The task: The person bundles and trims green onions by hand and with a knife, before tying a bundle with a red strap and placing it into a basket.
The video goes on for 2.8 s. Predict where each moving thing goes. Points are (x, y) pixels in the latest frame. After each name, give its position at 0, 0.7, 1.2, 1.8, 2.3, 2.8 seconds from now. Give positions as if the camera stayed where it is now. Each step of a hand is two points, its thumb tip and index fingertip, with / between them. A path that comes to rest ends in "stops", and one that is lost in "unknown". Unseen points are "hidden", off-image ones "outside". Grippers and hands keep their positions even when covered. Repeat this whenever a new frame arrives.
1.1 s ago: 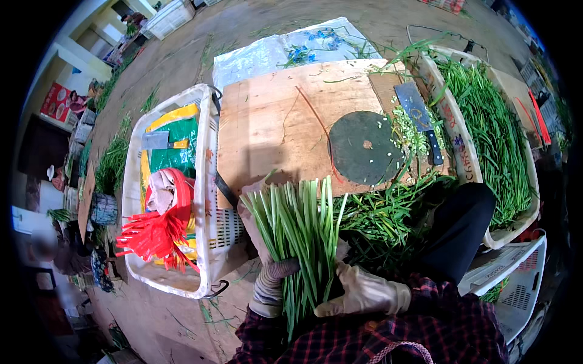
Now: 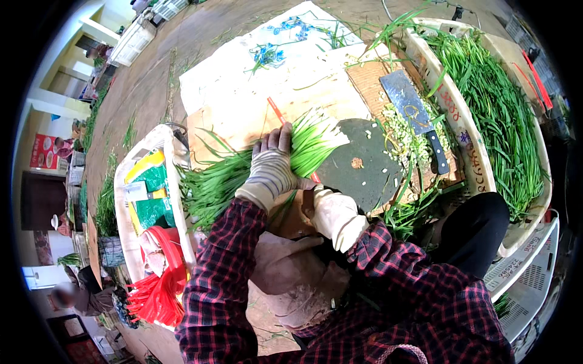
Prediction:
left hand: (306, 183)/(285, 122) (295, 174)/(288, 129) (300, 178)/(304, 136) (314, 188)/(285, 135) (316, 186)/(293, 136) (316, 187)/(292, 134)
right hand: (312, 204)/(321, 194) (338, 130)/(340, 121) (359, 52)/(364, 45) (325, 150)/(328, 142) (324, 143)/(328, 135) (319, 129)/(333, 110)

